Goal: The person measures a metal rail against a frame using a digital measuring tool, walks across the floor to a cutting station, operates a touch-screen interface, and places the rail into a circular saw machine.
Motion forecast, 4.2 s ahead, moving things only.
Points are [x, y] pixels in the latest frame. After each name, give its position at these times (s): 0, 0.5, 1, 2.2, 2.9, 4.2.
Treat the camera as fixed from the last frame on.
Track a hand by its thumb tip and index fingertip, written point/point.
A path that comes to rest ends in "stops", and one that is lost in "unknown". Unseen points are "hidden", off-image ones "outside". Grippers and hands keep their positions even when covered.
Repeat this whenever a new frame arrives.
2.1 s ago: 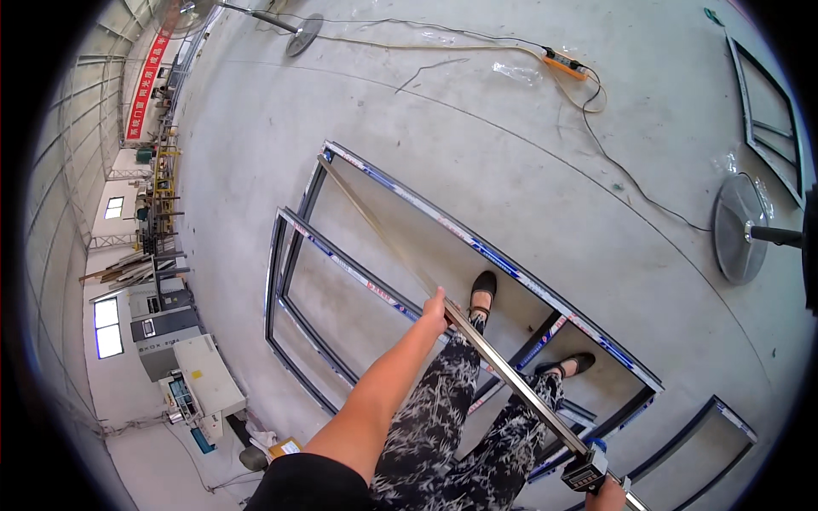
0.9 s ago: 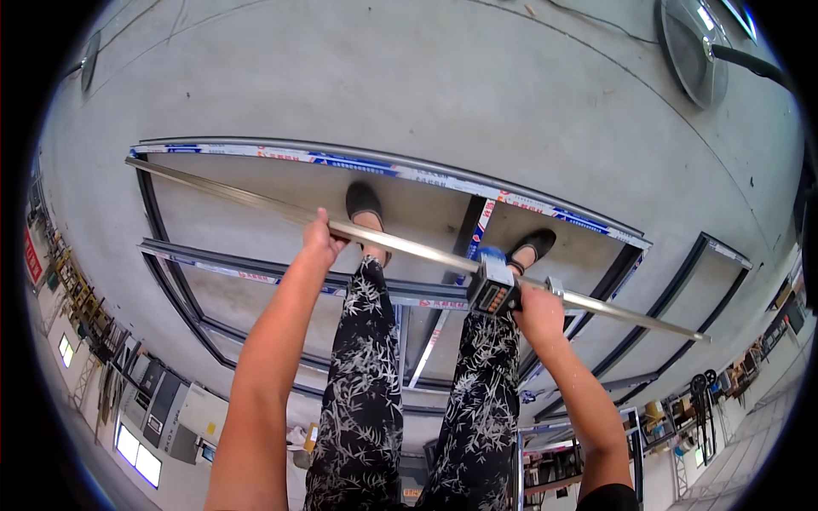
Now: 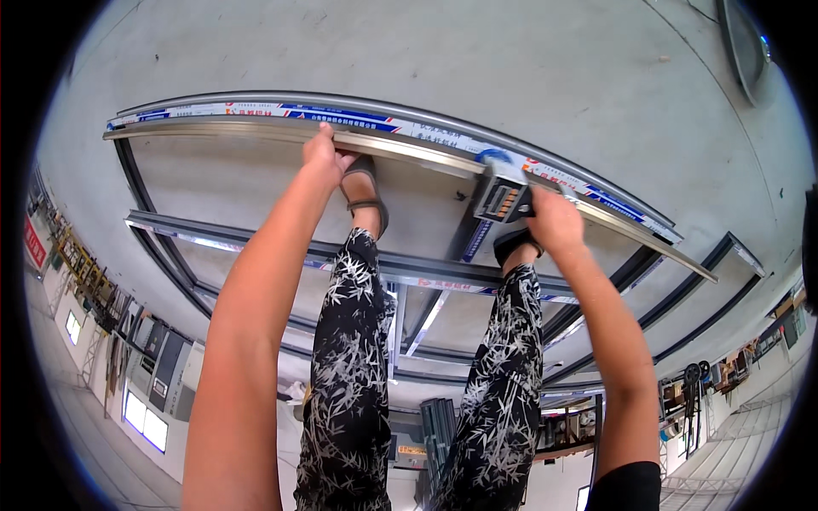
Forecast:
left hand: [325, 122]/[340, 128] [323, 124]/[339, 128] [322, 122]/[338, 126] [366, 323]/[326, 317] [363, 323]/[325, 316] [371, 312]/[333, 308]
right hand: [531, 220]/[538, 205] [540, 220]/[546, 208] [538, 218]/[544, 206] [545, 210]/[556, 195] [536, 208]/[548, 181] [506, 410]/[536, 382]

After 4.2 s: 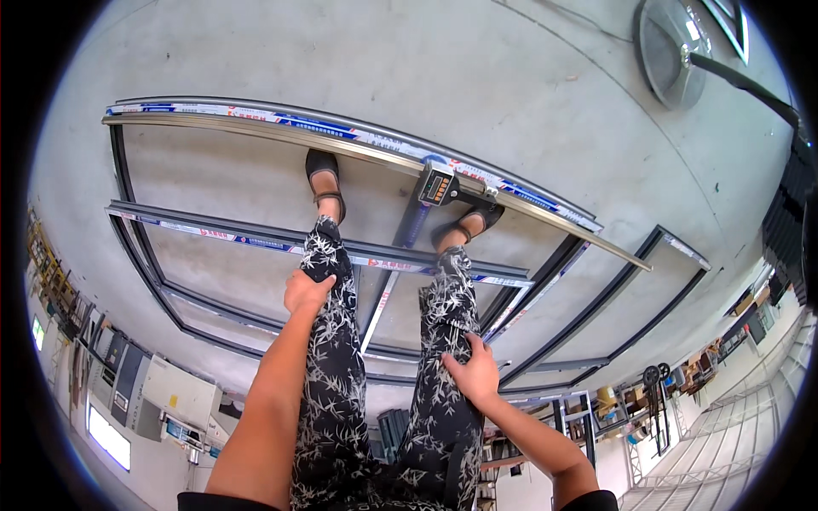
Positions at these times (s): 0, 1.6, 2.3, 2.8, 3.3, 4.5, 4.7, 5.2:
left hand: [334, 280]/[302, 279] [114, 135]/[137, 138] unknown
right hand: [448, 357]/[472, 336] [470, 116]/[473, 122] unknown

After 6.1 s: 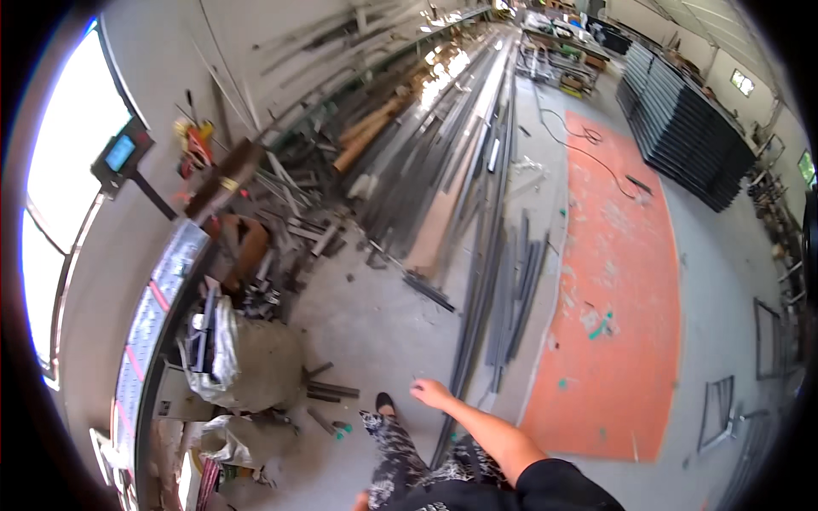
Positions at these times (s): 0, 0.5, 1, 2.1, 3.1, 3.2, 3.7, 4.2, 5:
long black metal rail: [487, 275] [487, 275] [487, 275] [487, 320] [483, 370] stops
grey metal rail: [483, 224] [483, 224] [483, 224] hidden [457, 332] [454, 331] [440, 319] [429, 277] [323, 254]
left hand: [366, 489]/[371, 491] [352, 454]/[339, 450] [337, 472]/[326, 445] [355, 447]/[349, 438] [344, 457]/[336, 444] [346, 457]/[338, 445] [360, 452]/[353, 444] [366, 375]/[377, 392] [257, 369]/[258, 369]
right hand: [415, 394]/[419, 392] [472, 477]/[470, 478] [400, 471]/[398, 473] [421, 458]/[429, 459] [432, 412]/[441, 411] [428, 408]/[436, 408] [411, 420]/[403, 414] [336, 429]/[363, 419] [323, 306]/[325, 312]

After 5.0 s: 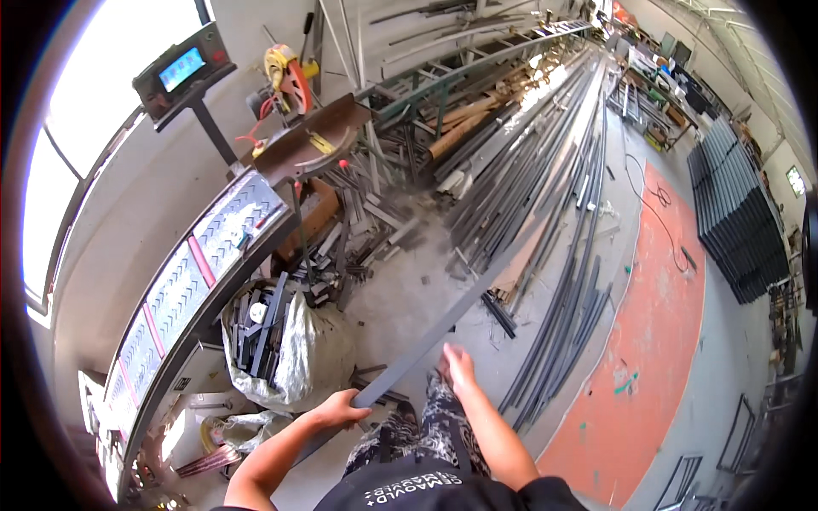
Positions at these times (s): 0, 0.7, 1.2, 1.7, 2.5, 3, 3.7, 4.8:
grey metal rail: [470, 298] [423, 163] [391, 139] [368, 142] [365, 171] stops
left hand: [371, 413]/[364, 407] [368, 293]/[367, 292] [300, 220]/[290, 218] [280, 214]/[269, 211] [176, 97]/[169, 88] [184, 95]/[184, 81] [178, 95]/[180, 76] [162, 112]/[154, 108]
right hand: [446, 346]/[444, 350] [440, 195]/[436, 204] [359, 144]/[359, 150] [340, 162]/[339, 166] [337, 168]/[337, 174] [338, 167]/[339, 173] stops

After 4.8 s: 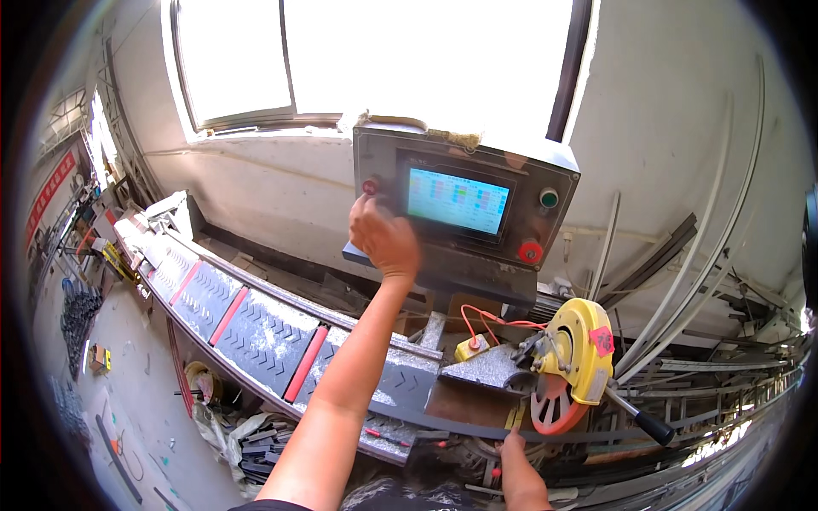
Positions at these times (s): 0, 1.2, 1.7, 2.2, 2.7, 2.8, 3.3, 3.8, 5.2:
grey metal rail: [537, 437] [344, 417] [356, 413] [355, 414] [349, 415] [350, 416] [353, 414] [485, 425] [449, 387]
left hand: [391, 219]/[379, 200] [396, 212]/[373, 201] [411, 209]/[387, 199] [407, 210]/[388, 200] [404, 213]/[385, 201] [404, 213]/[385, 203] [403, 211]/[385, 203] [383, 218]/[365, 208] [382, 216]/[367, 210]
right hand: [516, 426]/[510, 433] [385, 245]/[383, 225] [385, 222]/[381, 203] [385, 222]/[379, 203] [380, 225]/[371, 206] [380, 225]/[371, 207] [391, 231]/[385, 214] [485, 414]/[481, 420] [485, 408]/[482, 410]

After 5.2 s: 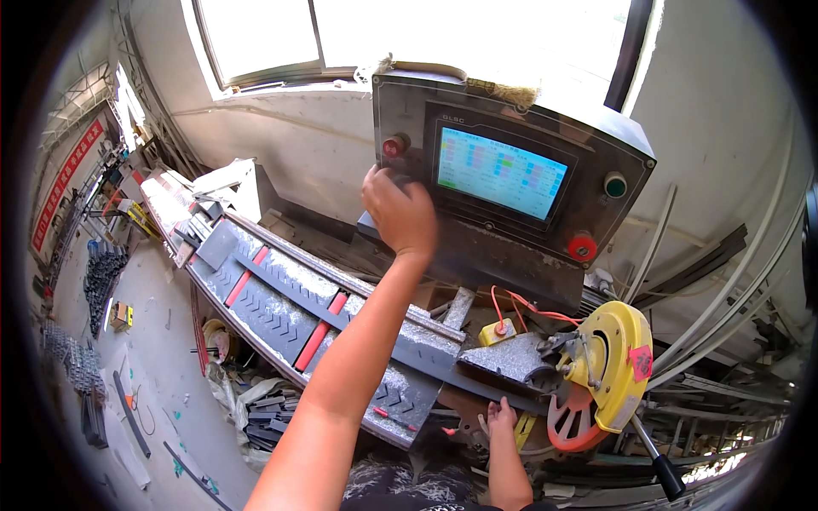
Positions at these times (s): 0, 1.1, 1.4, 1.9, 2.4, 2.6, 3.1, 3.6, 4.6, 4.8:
grey metal rail: [467, 381] [458, 378] [458, 378] [458, 378] [458, 378] [458, 378] [468, 376] [466, 373] [488, 377] [480, 373]
left hand: [408, 182]/[391, 173] [399, 200]/[392, 187] [427, 499]/[439, 502] outside outside [439, 420]/[437, 427] [439, 381]/[440, 355] [446, 376]/[446, 361] stops
right hand: [503, 396]/[500, 398] [457, 449]/[454, 450] [483, 473]/[480, 475] [456, 453]/[455, 454] [474, 430]/[472, 431] [497, 412]/[494, 415] [502, 396]/[500, 398] [503, 391]/[498, 394] [466, 466]/[464, 464] [589, 493]/[597, 488]

